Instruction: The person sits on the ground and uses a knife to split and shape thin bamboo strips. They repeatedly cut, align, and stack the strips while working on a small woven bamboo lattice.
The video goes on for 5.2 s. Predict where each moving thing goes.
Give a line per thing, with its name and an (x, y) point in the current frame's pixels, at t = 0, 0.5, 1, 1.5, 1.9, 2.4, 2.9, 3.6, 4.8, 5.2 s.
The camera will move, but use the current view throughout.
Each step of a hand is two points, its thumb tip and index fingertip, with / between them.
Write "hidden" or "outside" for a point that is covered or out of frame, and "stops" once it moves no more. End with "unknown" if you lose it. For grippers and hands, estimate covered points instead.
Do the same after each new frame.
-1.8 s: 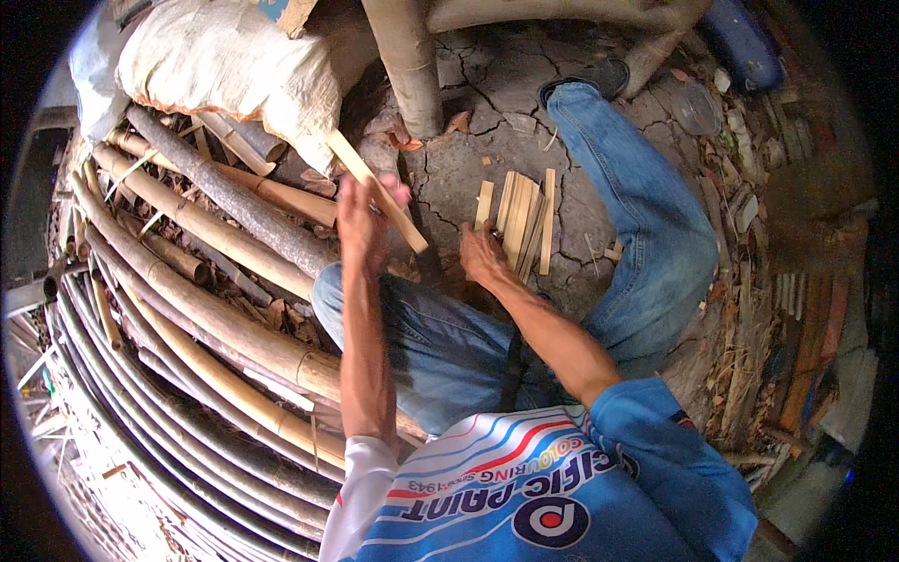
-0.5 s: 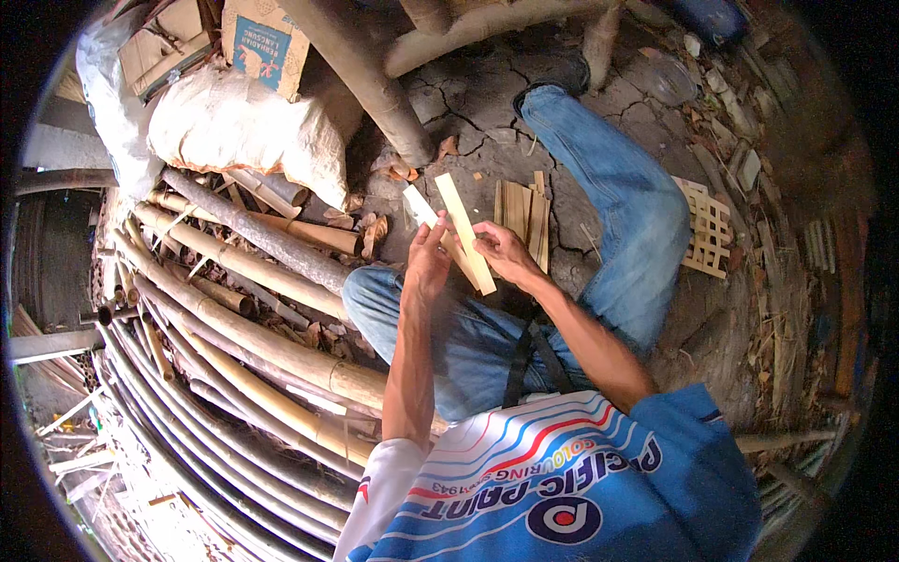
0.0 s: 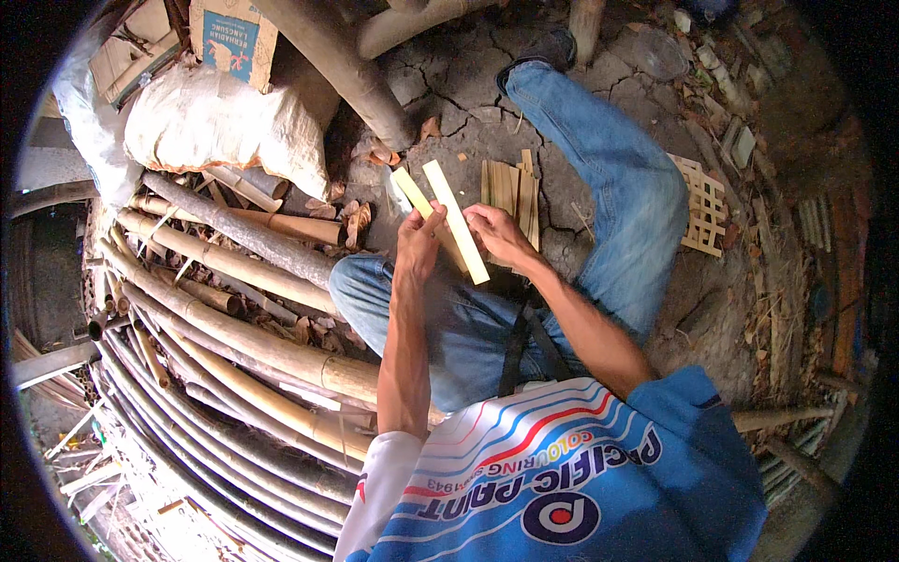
flat bamboo strip: (431, 221) (430, 217) (434, 215) (432, 215) (413, 214) (430, 211) (436, 206) (413, 215) (431, 205) (425, 222)
pale flat bamboo strip: (457, 222) (454, 214) (461, 215) (460, 212) (437, 200) (446, 176) (444, 174) (430, 193) (462, 212) (440, 201)
left hand: (441, 208)/(441, 205) (440, 204)/(440, 201) (443, 205)/(442, 202) (444, 203)/(443, 201) (418, 199)/(415, 197) (450, 203)/(444, 203) (451, 209)/(446, 213) (421, 197)/(417, 194) (461, 215)/(466, 197) (437, 202)/(440, 186)
right hand: (464, 221)/(462, 219) (461, 225)/(469, 226) (458, 229)/(466, 224) (474, 206)/(466, 223) (480, 202)/(477, 216) (473, 206)/(470, 201) (463, 226)/(463, 216) (466, 233)/(469, 230) (525, 127)/(517, 134) (538, 152)/(542, 138)

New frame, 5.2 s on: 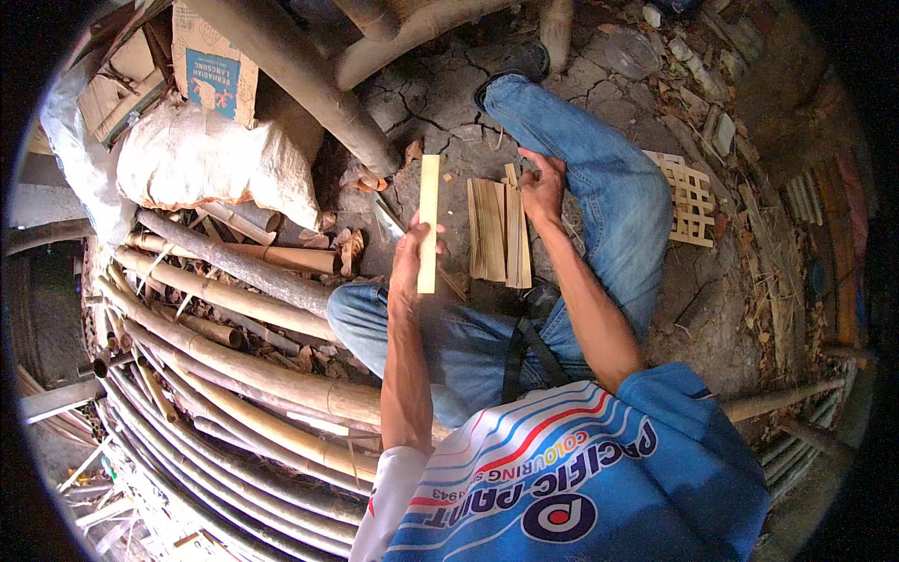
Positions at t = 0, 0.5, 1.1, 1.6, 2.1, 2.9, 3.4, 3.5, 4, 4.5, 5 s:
flat bamboo strip: (416, 246) (423, 241) (439, 240) (434, 239) (438, 238) hidden hidden hidden hidden hidden hidden
pale flat bamboo strip: (428, 225) (441, 227) (475, 217) (461, 228) (453, 238) stops
left hand: (425, 226)/(428, 209) (435, 225)/(445, 212) (427, 226)/(433, 218) (421, 224)/(428, 213) (427, 226)/(432, 218) (441, 227)/(446, 220) stops
right hand: (520, 166)/(523, 152) (453, 205)/(448, 207) (466, 206)/(459, 209) (456, 217)/(460, 204) (445, 234)/(444, 220) stops

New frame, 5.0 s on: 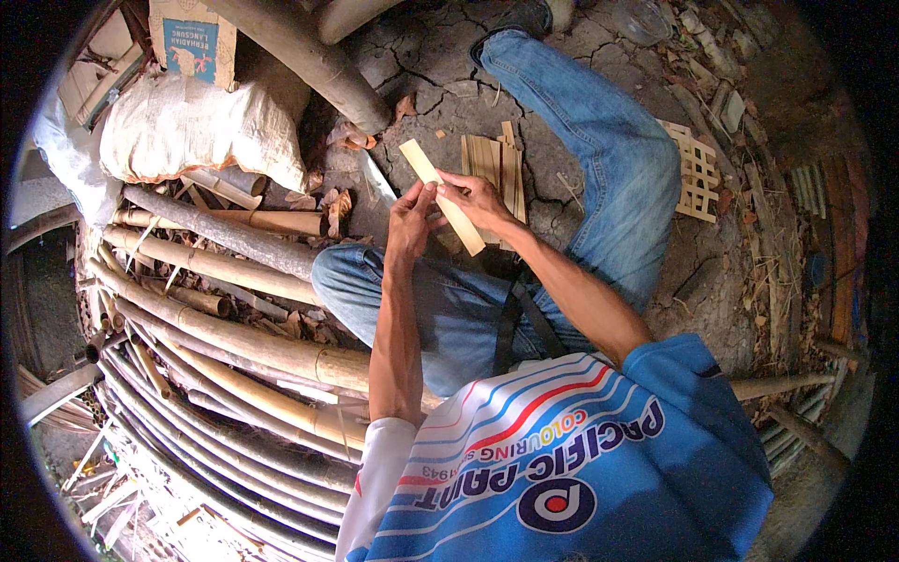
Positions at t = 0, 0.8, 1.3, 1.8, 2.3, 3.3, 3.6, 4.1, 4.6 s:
pale flat bamboo strip: (442, 197) (418, 170) hidden hidden hidden hidden hidden hidden hidden
bundle of bamboo strips: (492, 180) (492, 180) (491, 186) (489, 180) (476, 181) (471, 188) (466, 180) (455, 177) (462, 173)
left hand: (431, 187)/(437, 180) (408, 186)/(414, 182) (479, 202)/(456, 196) (485, 208)/(462, 197) (476, 200)/(477, 201) (471, 205)/(476, 207) (468, 193)/(474, 196) (464, 190)/(467, 188) (465, 189)/(466, 185)
right hand: (438, 189)/(436, 172) (440, 199)/(439, 207) (511, 175)/(525, 177) (492, 194)/(507, 195) (506, 184)/(511, 189) (489, 194)/(500, 195) (488, 180)/(496, 181) (498, 163)/(502, 161) (471, 176)/(482, 168)

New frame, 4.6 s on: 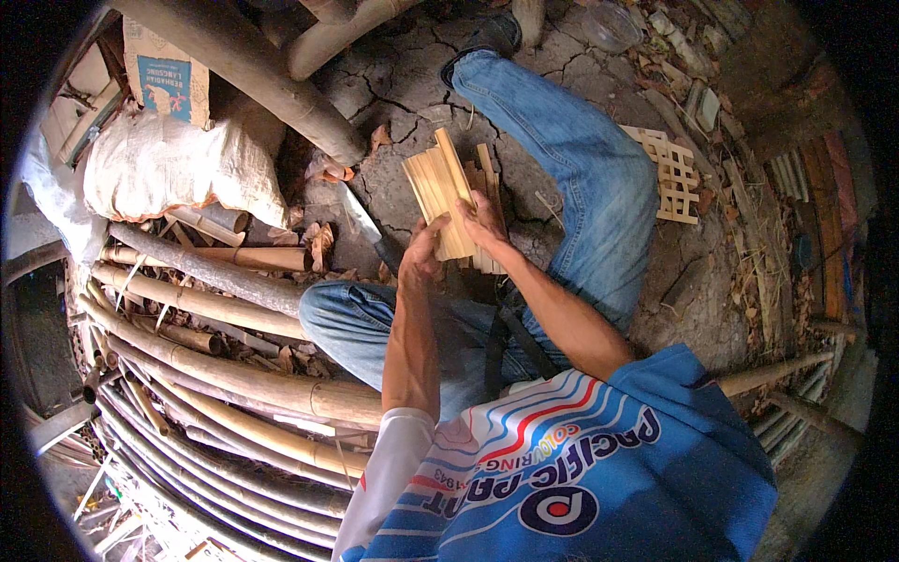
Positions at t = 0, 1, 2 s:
bundle of bamboo strips: (441, 201) (436, 201) (421, 202)
right hand: (451, 202)/(461, 192) (461, 186)/(465, 187) (456, 201)/(459, 201)

